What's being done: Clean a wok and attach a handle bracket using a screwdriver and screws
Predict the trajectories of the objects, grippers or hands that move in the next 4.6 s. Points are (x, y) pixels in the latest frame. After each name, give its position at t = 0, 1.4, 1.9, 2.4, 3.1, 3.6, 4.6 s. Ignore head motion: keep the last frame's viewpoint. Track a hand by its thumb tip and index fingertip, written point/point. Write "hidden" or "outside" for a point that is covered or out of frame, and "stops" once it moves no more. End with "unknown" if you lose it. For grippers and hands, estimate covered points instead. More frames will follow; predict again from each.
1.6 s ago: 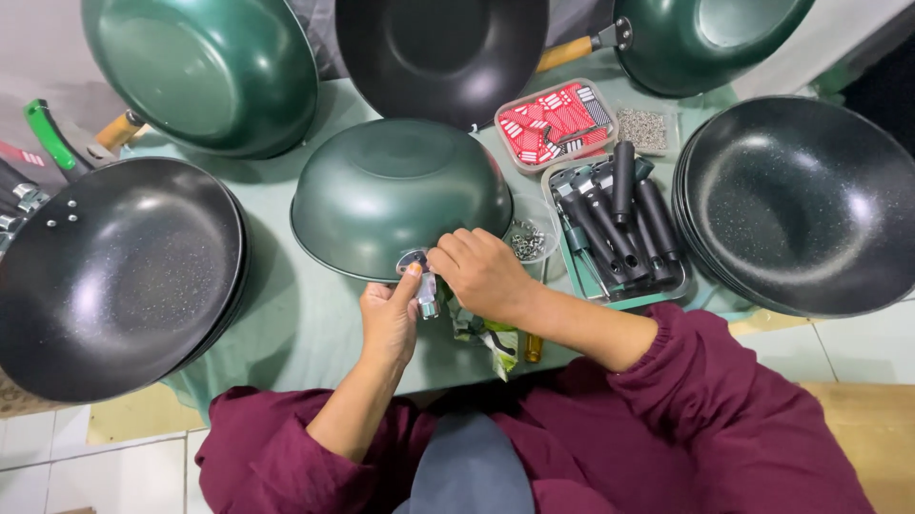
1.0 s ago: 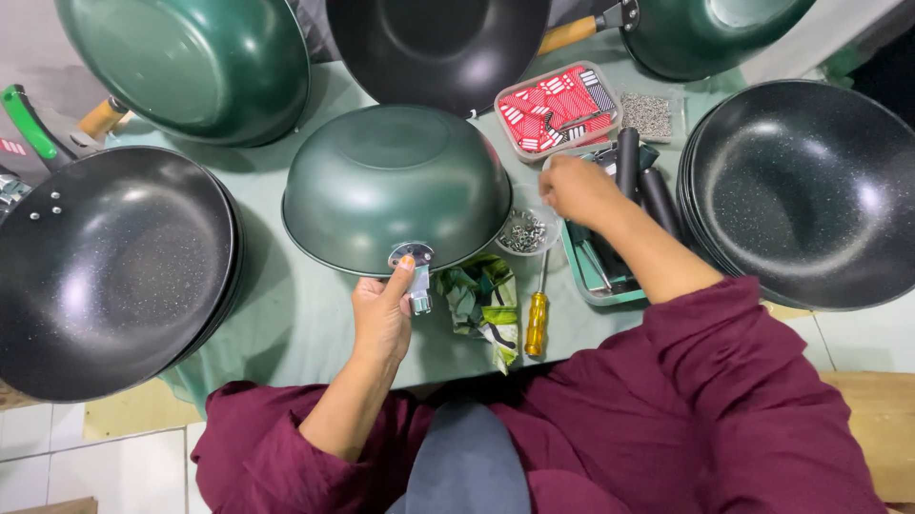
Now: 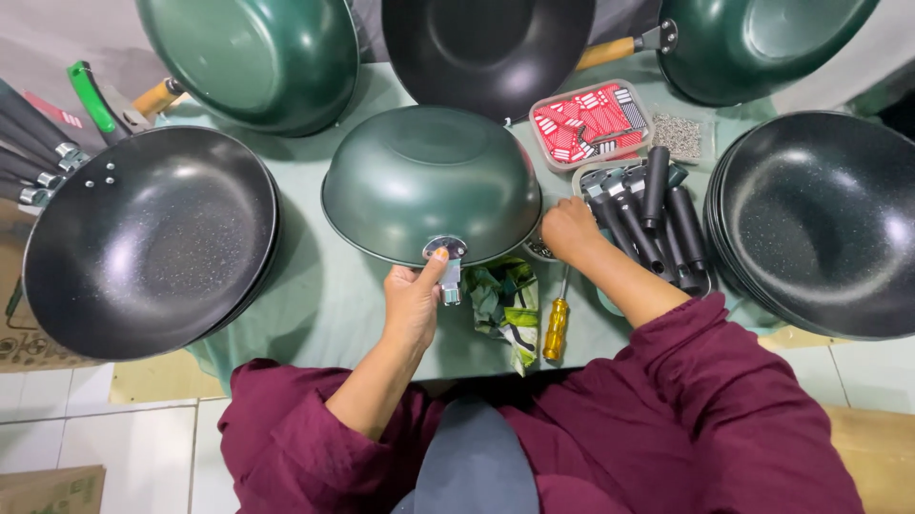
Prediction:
right hand: (553, 223)/(555, 229) (452, 256)/(455, 255) (451, 256)/(464, 256) (457, 252)/(462, 260) (456, 253)/(461, 258) (457, 253)/(462, 258) (461, 254)/(469, 255)

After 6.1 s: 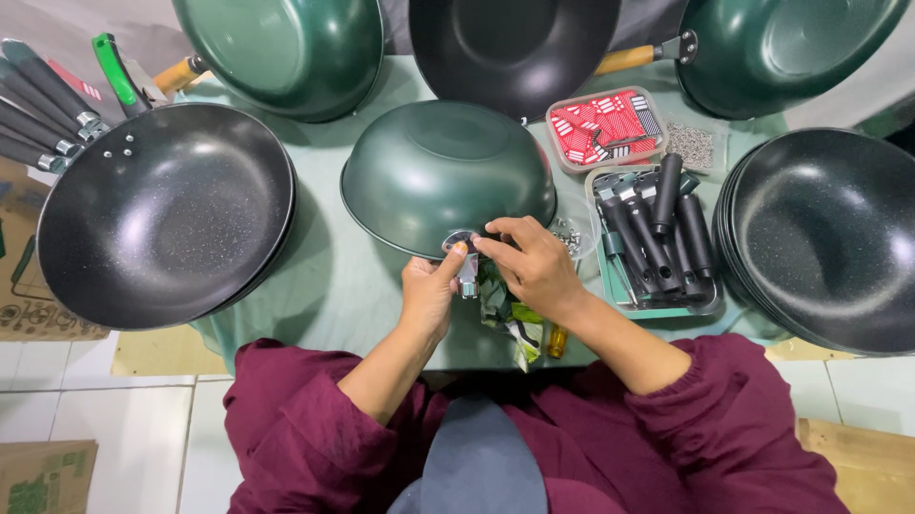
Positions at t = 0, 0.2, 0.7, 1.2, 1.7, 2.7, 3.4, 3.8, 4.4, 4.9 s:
right hand: (489, 246)/(480, 241) (485, 245)/(483, 243) (535, 203)/(541, 200) (548, 197)/(550, 192) (487, 246)/(481, 243) (541, 199)/(551, 200) (463, 306)/(471, 281) (466, 293)/(469, 278) (498, 255)/(501, 243) (484, 242)/(480, 244)

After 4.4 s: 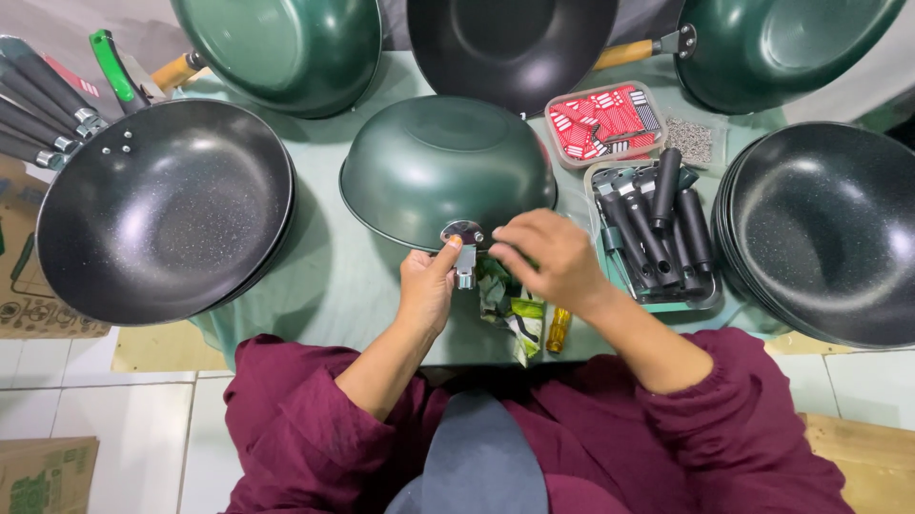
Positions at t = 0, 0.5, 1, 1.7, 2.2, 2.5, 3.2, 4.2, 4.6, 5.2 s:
right hand: (495, 249)/(498, 236) (481, 236)/(477, 238) (474, 241)/(484, 233) (601, 158)/(604, 154) (487, 239)/(485, 232) (484, 236)/(483, 238) (553, 183)/(560, 182) (485, 236)/(481, 236) (481, 239)/(484, 240) (536, 193)/(542, 187)

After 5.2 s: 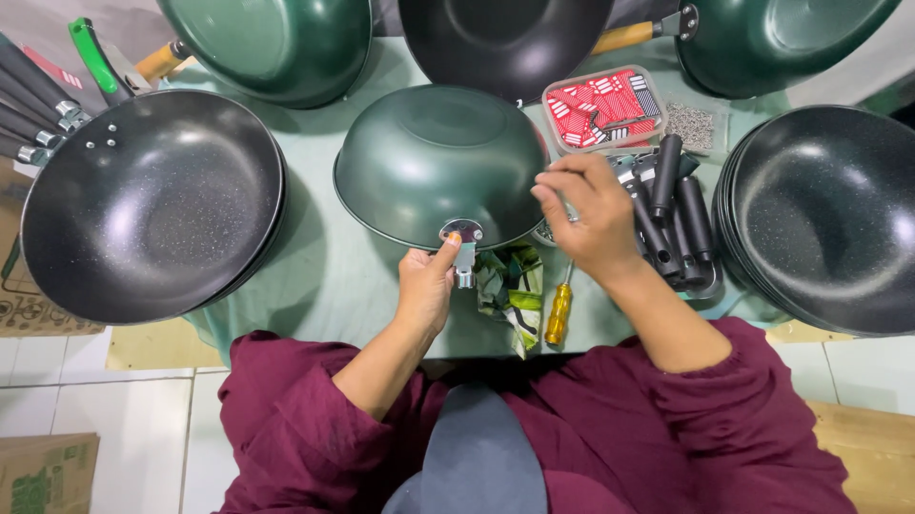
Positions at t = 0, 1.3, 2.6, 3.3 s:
right hand: (533, 186)/(538, 179) (478, 234)/(476, 237) (525, 189)/(531, 184) (487, 229)/(479, 235)

